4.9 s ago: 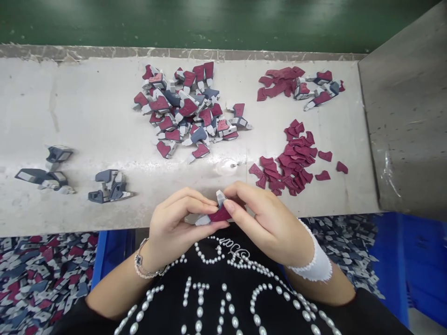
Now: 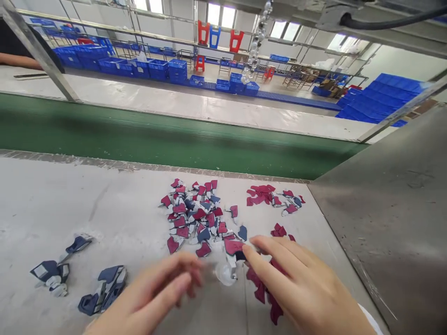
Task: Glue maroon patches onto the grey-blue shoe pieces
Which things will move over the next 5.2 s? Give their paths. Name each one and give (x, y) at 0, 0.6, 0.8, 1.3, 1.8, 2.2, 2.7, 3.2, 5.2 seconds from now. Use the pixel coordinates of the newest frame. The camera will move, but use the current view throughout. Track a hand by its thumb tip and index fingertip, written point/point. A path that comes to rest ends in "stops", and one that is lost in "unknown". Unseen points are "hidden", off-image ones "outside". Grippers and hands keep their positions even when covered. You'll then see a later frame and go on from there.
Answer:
grey-blue shoe piece with maroon patch: (234, 248) (225, 260) (222, 261) (217, 270) (219, 236) hidden hidden hidden hidden
grey-blue shoe piece: (111, 275) (111, 275) (111, 275) (111, 275) (111, 275) (117, 273) (159, 254) (193, 271) (207, 274)
clear plastic glue bottle: (225, 273) (225, 273) (225, 273) (225, 273) (225, 273) (225, 273) (228, 270) (269, 284) (245, 301)
right hand: (275, 259)/(244, 248) (252, 276)/(237, 266) (248, 273)/(234, 263) (247, 286)/(228, 276) (235, 238)/(223, 241) (245, 266)/(235, 239) (220, 277)/(216, 263) (257, 294)/(254, 267) (213, 296)/(222, 289)

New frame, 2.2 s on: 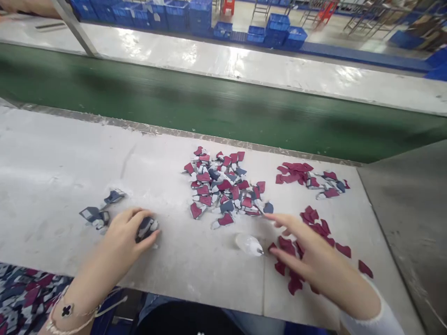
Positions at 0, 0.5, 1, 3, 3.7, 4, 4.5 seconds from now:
grey-blue shoe piece: (147, 227) (184, 220) (218, 240) (231, 244) (233, 247) stops
clear plastic glue bottle: (249, 245) (252, 244) (305, 270) (278, 283) (281, 287) (282, 290) hidden
left hand: (157, 227)/(154, 218) (194, 227)/(177, 225) (229, 249)/(225, 214) (239, 260)/(235, 233) (240, 264)/(236, 235) stops
right hand: (271, 243)/(261, 216) (244, 248)/(240, 235) (288, 276)/(287, 249) (240, 268)/(251, 265) (242, 279)/(257, 264) (243, 276)/(258, 264) unknown

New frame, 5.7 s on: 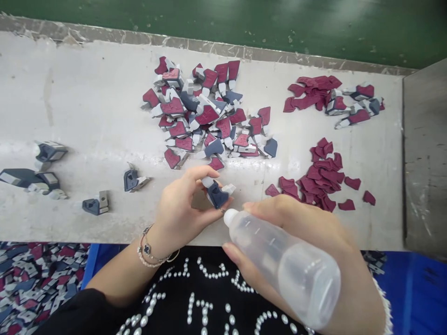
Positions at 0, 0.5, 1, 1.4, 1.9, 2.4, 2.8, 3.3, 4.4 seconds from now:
grey-blue shoe piece: (218, 195) (219, 196) (212, 197) (214, 195) (211, 206) (228, 214) (227, 208) (230, 210) (233, 232)
clear plastic glue bottle: (285, 265) (310, 258) (278, 205) (266, 184) (249, 183) stops
maroon patch: hidden hidden hidden hidden hidden (281, 192) (249, 227) (236, 222) (238, 239)
left hand: (229, 200)/(217, 177) (231, 205)/(218, 180) (234, 210)/(210, 187) (223, 207)/(213, 190) (213, 213)/(207, 204) (229, 222)/(224, 212) (230, 216)/(223, 208) (230, 219)/(227, 215) (235, 247)/(234, 236)
right hand: (236, 238)/(256, 235) (239, 234)/(272, 231) unknown

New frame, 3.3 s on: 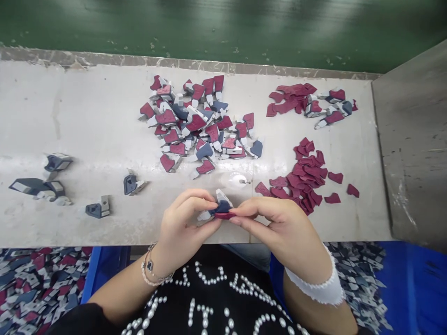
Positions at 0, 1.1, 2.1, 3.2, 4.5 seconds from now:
grey-blue shoe piece: (219, 206) (220, 223) (220, 220) (225, 231) (197, 172)
maroon patch: (224, 216) (225, 229) (220, 230) hidden (194, 181)
left hand: (220, 215)/(216, 210) (225, 239)/(221, 227) (226, 234)/(219, 224) (223, 241)/(222, 232) (200, 187)/(196, 187)
right hand: (231, 216)/(226, 219) (233, 218)/(228, 222) (229, 223)/(222, 229) (231, 238)/(218, 227) (252, 215)/(245, 191)

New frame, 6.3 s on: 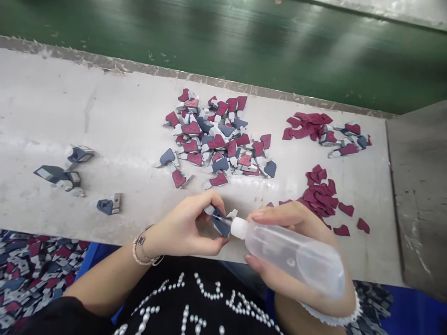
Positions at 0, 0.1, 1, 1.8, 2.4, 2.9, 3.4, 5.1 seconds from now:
grey-blue shoe piece: (222, 221) (222, 225) (219, 228) (220, 229) (222, 230) (222, 231) (221, 228) (218, 224)
clear plastic glue bottle: (292, 255) (298, 264) (276, 271) (276, 281) (283, 286) (282, 282) (283, 289) (336, 270)
left hand: (224, 237)/(222, 218) (226, 240)/(221, 219) (231, 246)/(221, 223) (225, 242)/(220, 226) (225, 243)/(221, 227) (225, 245)/(222, 229) (228, 240)/(219, 226) (231, 247)/(217, 219)
right hand: (246, 251)/(257, 221) (244, 254)/(259, 226) (226, 245)/(245, 255) (222, 250)/(244, 253) (226, 262)/(254, 264) (229, 256)/(251, 257) (227, 271)/(258, 271) (265, 259)/(279, 227)

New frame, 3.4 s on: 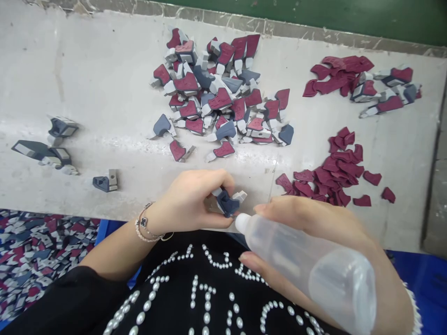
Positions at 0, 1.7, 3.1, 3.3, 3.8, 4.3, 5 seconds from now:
grey-blue shoe piece: (228, 202) (225, 197) (233, 202) (241, 199) (247, 203) (244, 207) (243, 211)
clear plastic glue bottle: (311, 267) (392, 246) (262, 169) stops
maroon patch: hidden hidden (272, 218) (253, 226) (252, 208) (249, 211) (242, 220)
left hand: (236, 213)/(226, 199) (240, 220)/(223, 191) (241, 214)/(229, 201) (250, 212)/(239, 203) (251, 217)/(247, 201) (249, 224)/(245, 209) (237, 223)/(244, 214)
right hand: (237, 247)/(276, 247) (285, 233)/(307, 195) (279, 215)/(275, 218) (258, 222)/(262, 229) (260, 202)/(261, 204) (262, 202)/(270, 207) (248, 218)/(248, 215)

